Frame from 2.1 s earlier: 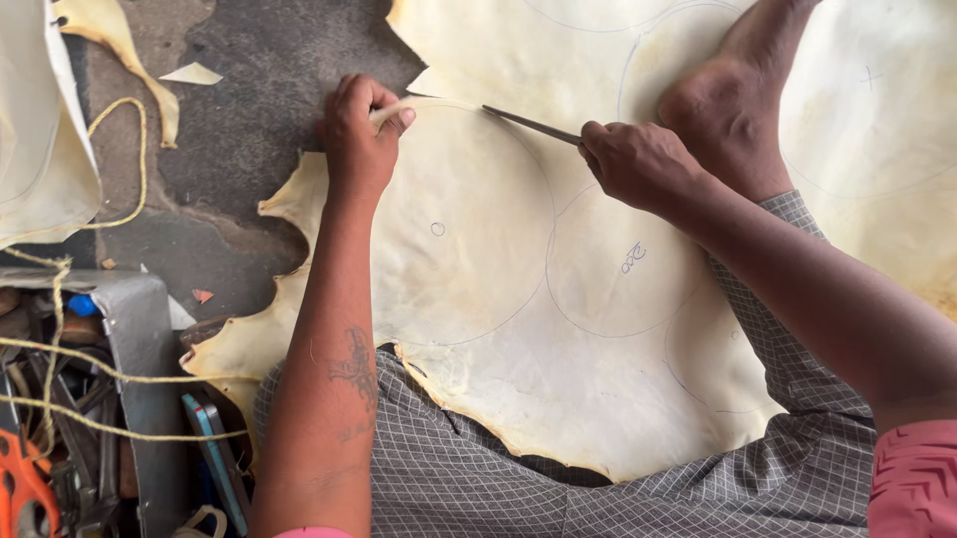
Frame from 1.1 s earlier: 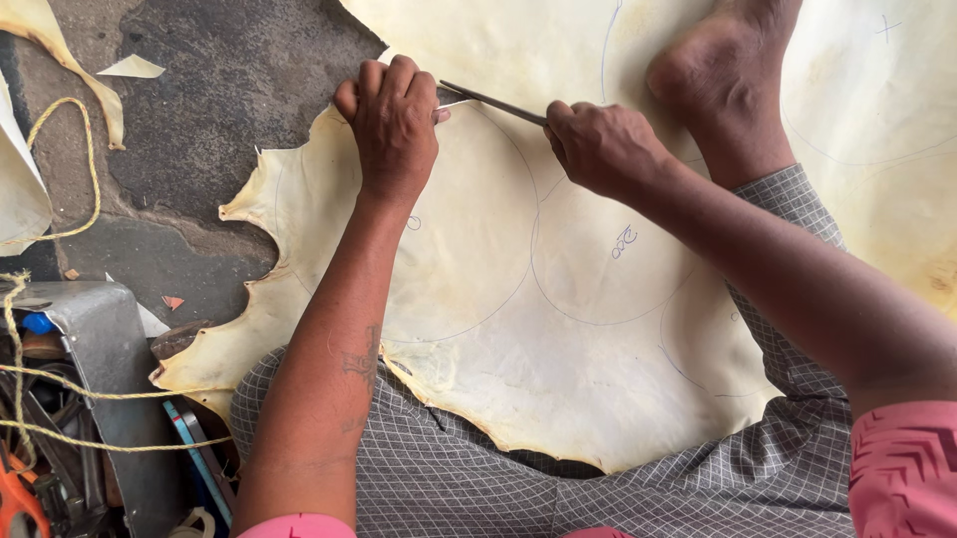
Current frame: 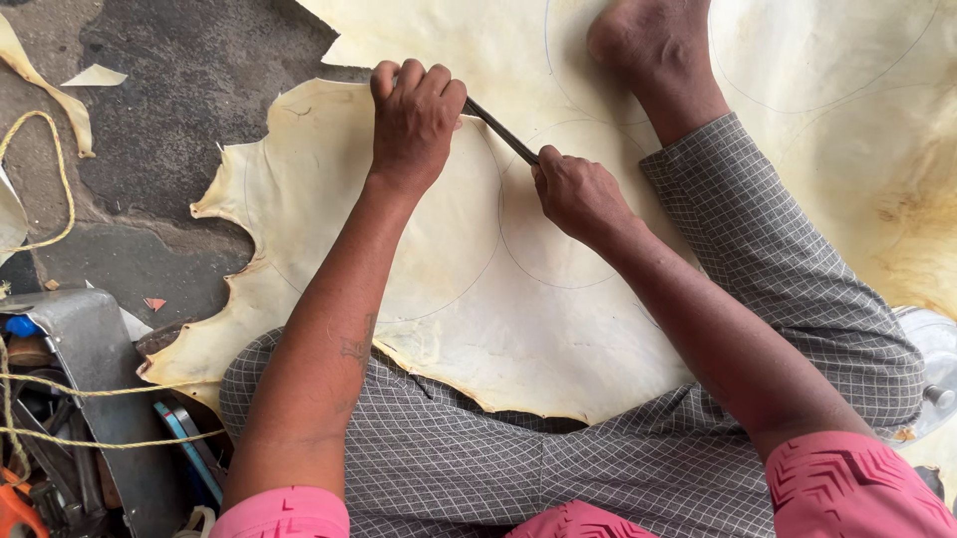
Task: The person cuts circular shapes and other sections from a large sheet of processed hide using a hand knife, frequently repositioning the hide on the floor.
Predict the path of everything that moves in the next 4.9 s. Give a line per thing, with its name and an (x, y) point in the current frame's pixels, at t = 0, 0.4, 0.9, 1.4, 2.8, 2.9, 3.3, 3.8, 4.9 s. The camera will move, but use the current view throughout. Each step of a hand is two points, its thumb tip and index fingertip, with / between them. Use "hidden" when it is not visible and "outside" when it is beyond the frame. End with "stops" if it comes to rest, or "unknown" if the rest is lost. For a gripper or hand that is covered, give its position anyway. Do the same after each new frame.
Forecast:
large dark metal shears: (513, 142) (519, 148) (521, 175) (518, 192) (544, 172) (551, 184) (588, 207) (639, 265) (626, 189)
large cream hide sheet: (546, 97) (564, 103) (581, 116) (592, 129) (615, 60) (594, 53) (601, 63) (629, 120) (473, 44)
left hand: (449, 108)/(450, 110) (457, 100)/(448, 107) (457, 96)/(442, 107) (468, 108)/(448, 110) (320, 67)/(282, 58) (325, 67)/(290, 50) (350, 122)/(263, 39) (401, 241)/(313, 177) (548, 147)/(553, 98)
right hand: (535, 169)/(552, 183) (538, 180)/(554, 192) (533, 204)/(543, 218) (523, 219)/(534, 230) (586, 197)/(583, 189) (586, 202)/(581, 196) (611, 233)/(600, 215) (622, 312)/(632, 293) (625, 225)/(635, 231)

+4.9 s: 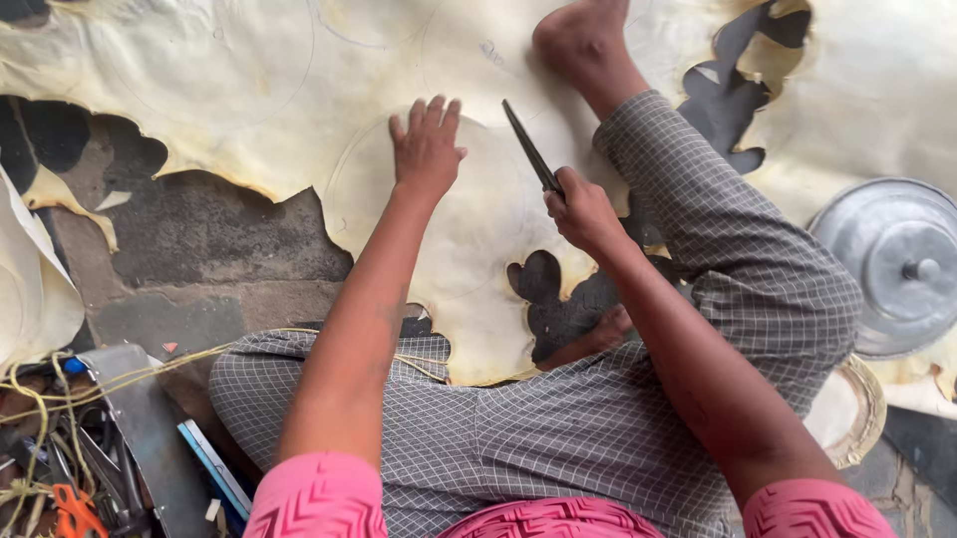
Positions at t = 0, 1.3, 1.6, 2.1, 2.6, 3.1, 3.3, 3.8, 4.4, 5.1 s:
large dark metal shears: (538, 163) (510, 128) (520, 140) (531, 159) (538, 183) (535, 227) (534, 242) (489, 271) (531, 235) (435, 188)
large cream hide sheet: (351, 75) (335, 82) (349, 68) (367, 53) (379, 58) (385, 87) (380, 100) (540, 64) stops
round hide piece: hidden hidden hidden hidden hidden hidden hidden (371, 255) (341, 204) (336, 209)
yellow cord: (97, 389) (97, 389) (97, 389) (97, 389) (97, 389) (97, 389) (97, 389) (97, 389) (120, 368) (48, 393)
left hand: (465, 146)/(454, 103) (457, 108)/(456, 121) (462, 117)/(458, 126) (467, 124)/(460, 133) (474, 135)/(464, 141) (465, 166)/(453, 170) (457, 185)/(445, 188) (371, 193)/(358, 201) (500, 299)/(495, 280) (439, 435)/(456, 432)
right hand: (546, 195)/(560, 198) (535, 147)/(548, 151) (543, 161)/(554, 168) (552, 185)/(558, 193) (549, 208)/(557, 210) (543, 251)/(550, 252) (544, 269)/(549, 272) (502, 295)/(509, 294) (528, 268)/(543, 276) (424, 240)/(451, 216)

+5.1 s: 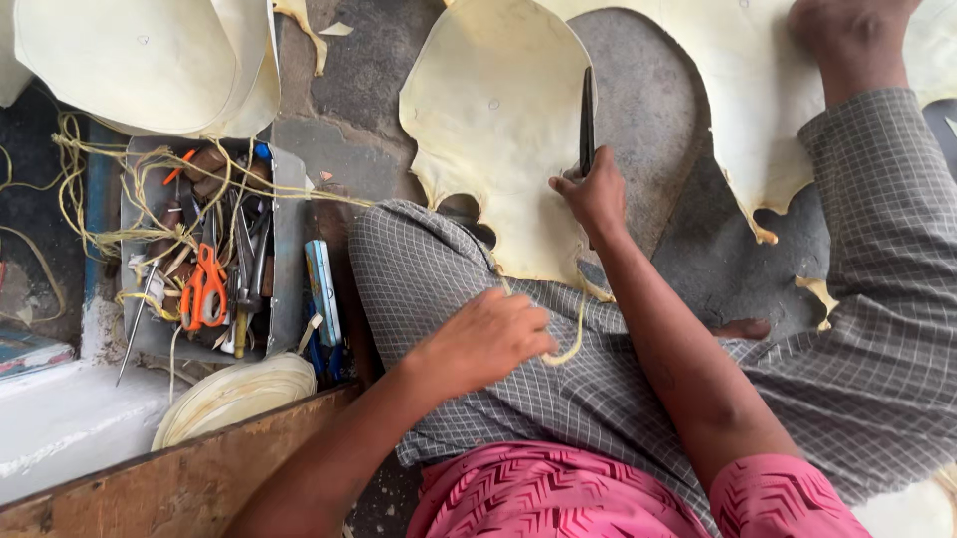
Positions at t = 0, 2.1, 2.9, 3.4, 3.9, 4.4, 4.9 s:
large dark metal shears: (586, 138) hidden (916, 235) (807, 222) (567, 117) (544, 116) (557, 150)
round hide piece: (496, 120) outside (626, 124) (637, 127) (620, 75) (621, 70) (612, 70)
yellow cord: (209, 179) (184, 232) stops
left hand: (530, 347)/(544, 353) (191, 103)/(132, 86) (491, 180)/(479, 152) (567, 202)/(540, 198) (535, 112)/(528, 109) (525, 110)/(519, 108) (521, 120)/(511, 116)
right hand: (553, 184)/(588, 170) outside (812, 263)/(846, 243) (755, 281)/(762, 259) (584, 154)/(599, 152) (564, 147)/(571, 148) (581, 181)/(589, 181)

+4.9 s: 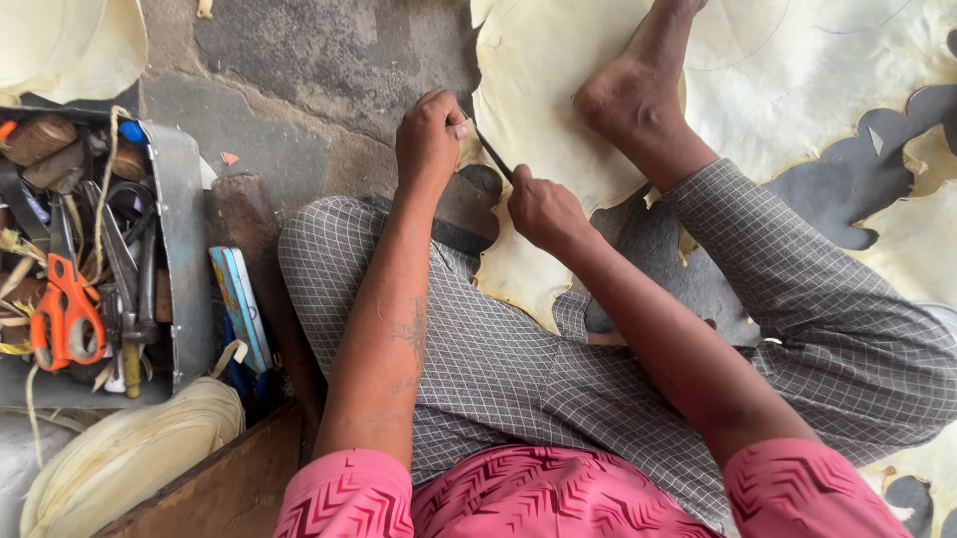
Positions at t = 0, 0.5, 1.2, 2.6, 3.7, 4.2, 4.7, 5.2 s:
large dark metal shears: (498, 161) (528, 197) (503, 121) (548, 136) (501, 174) (478, 146) (485, 112) (490, 109)
round hide piece: (561, 90) (569, 79) (570, 63) (554, 46) (548, 75) (537, 66) (544, 68) (545, 59)
ragged hide strip: hidden hidden hidden (411, 112) (419, 178) (429, 214) (422, 190) (426, 196)
left hand: (461, 127)/(451, 123) (483, 158)/(464, 132) (451, 84)/(445, 80) (435, 73)/(415, 35) (420, 126)/(408, 127) (415, 172)/(409, 164) (437, 175)/(438, 133) (486, 135)/(456, 131)
right hand: (521, 195)/(528, 195) (555, 226)/(561, 227) (526, 156)/(536, 157) (552, 183)/(574, 182) (527, 202)/(537, 201) (507, 167)/(517, 170) (502, 147)/(517, 147) (507, 146)/(522, 146)

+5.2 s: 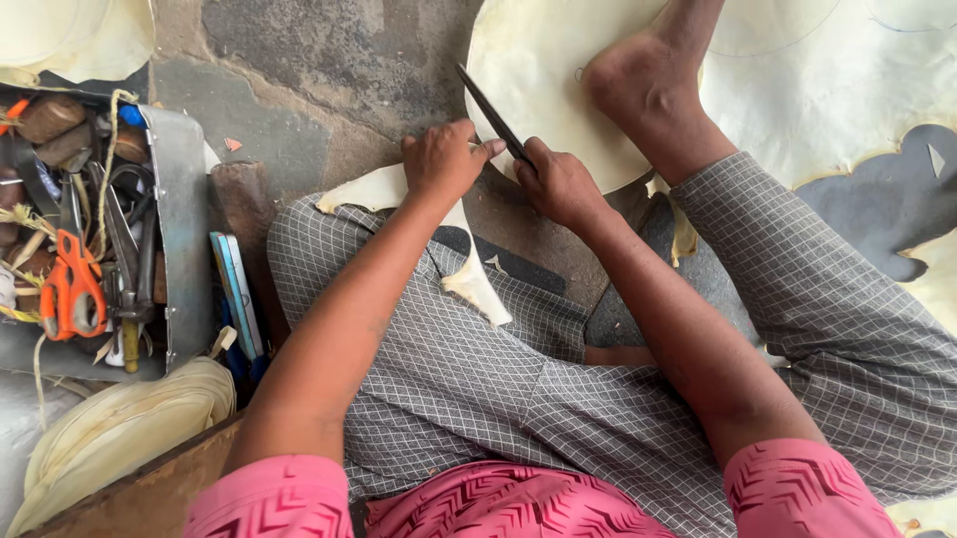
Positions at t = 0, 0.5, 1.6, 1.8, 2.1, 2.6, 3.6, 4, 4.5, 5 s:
large dark metal shears: (501, 127) (508, 131) (514, 173) (512, 173) (542, 194) (581, 203) (829, 245) (777, 233) (838, 277) outside
large cream hide sheet: (815, 67) (815, 67) (815, 67) (815, 67) (815, 67) (815, 67) (815, 67) (815, 67) (815, 67) (923, 121)
round hide piece: (561, 78) (550, 79) (553, 92) (545, 86) (552, 83) (552, 83) (519, 53) outside outside outside
ragged hide strip: (434, 212) (432, 211) (388, 204) (386, 204) (387, 199) (386, 252) hidden hidden hidden hidden
left hand: (498, 152)/(467, 146) (474, 158)/(465, 158) (456, 174)/(458, 179) (456, 175)/(458, 181) (463, 185)/(459, 191) (426, 83)/(417, 69) (435, 90)/(416, 79) (164, 43)/(144, 37) (548, 178)/(526, 172) (518, 154)/(525, 138)
right hand: (517, 166)/(534, 166) (522, 166)/(541, 166) (540, 194)/(551, 190) (540, 201)/(553, 197) (572, 221)/(582, 213) (590, 244)/(609, 249) (773, 284)/(747, 283) (747, 261)/(725, 264) (791, 305)/(767, 302) outside

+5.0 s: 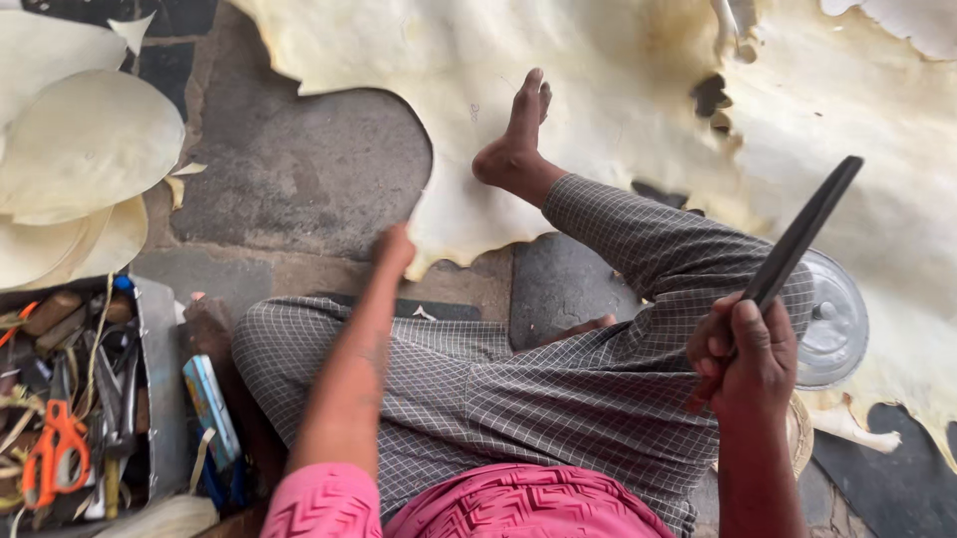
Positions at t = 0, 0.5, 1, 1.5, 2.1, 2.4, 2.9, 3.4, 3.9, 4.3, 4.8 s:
large dark metal shears: (778, 262) (597, 238) (419, 170) (377, 156) (412, 182) (418, 186) (439, 198) (456, 208) (488, 221) (520, 240) (494, 218)
large cream hide sheet: (576, 90) (495, 167) (458, 132) (430, 105) (441, 104) (443, 105) (437, 105) (439, 111) (459, 132) (464, 147) (479, 102)
left hand: (406, 235)/(409, 224) (333, 191)/(312, 154) (376, 181)/(361, 170) (366, 171)/(356, 170) (373, 177)/(356, 173) (375, 181)/(357, 177) (372, 197)/(360, 194) (375, 222)/(362, 222) (374, 246)/(365, 245) (364, 244)/(350, 245) (339, 149)/(341, 144)
right hand: (744, 305)/(723, 308) (599, 273)/(590, 274) (436, 191)/(447, 189) (402, 175)/(412, 174) (440, 196)/(454, 197) (448, 197)/(460, 198) (465, 204)/(478, 202) (485, 216)/(495, 215) (516, 232)/(527, 233) (546, 254)/(555, 255) (516, 228)/(523, 231)

